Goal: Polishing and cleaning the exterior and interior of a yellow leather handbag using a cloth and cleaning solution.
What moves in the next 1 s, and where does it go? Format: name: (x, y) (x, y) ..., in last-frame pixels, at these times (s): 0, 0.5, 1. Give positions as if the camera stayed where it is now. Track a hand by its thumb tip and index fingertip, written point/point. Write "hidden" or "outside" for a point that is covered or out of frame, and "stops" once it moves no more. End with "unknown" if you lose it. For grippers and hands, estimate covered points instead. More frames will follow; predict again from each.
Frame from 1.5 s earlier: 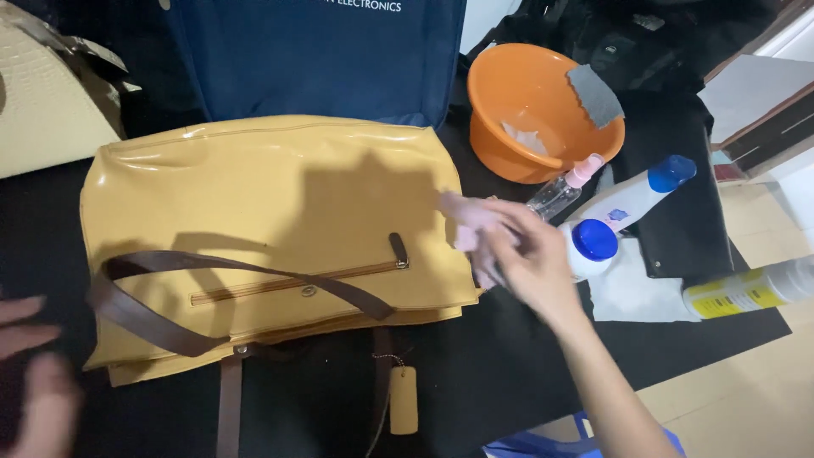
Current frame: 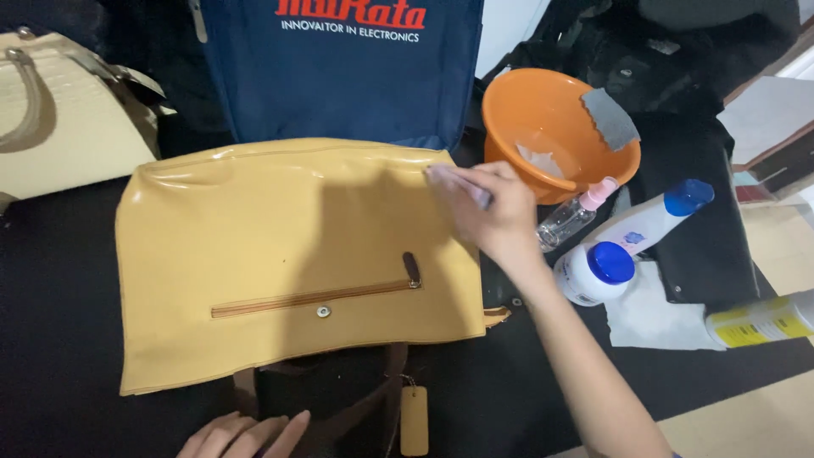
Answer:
pale pink cloth: (460, 187) (375, 169) (398, 183)
left hand: (287, 420)/(309, 412) (324, 430)/(319, 446) unknown
right hand: (453, 190)/(445, 173) (384, 188)/(365, 161) (393, 192)/(394, 200)

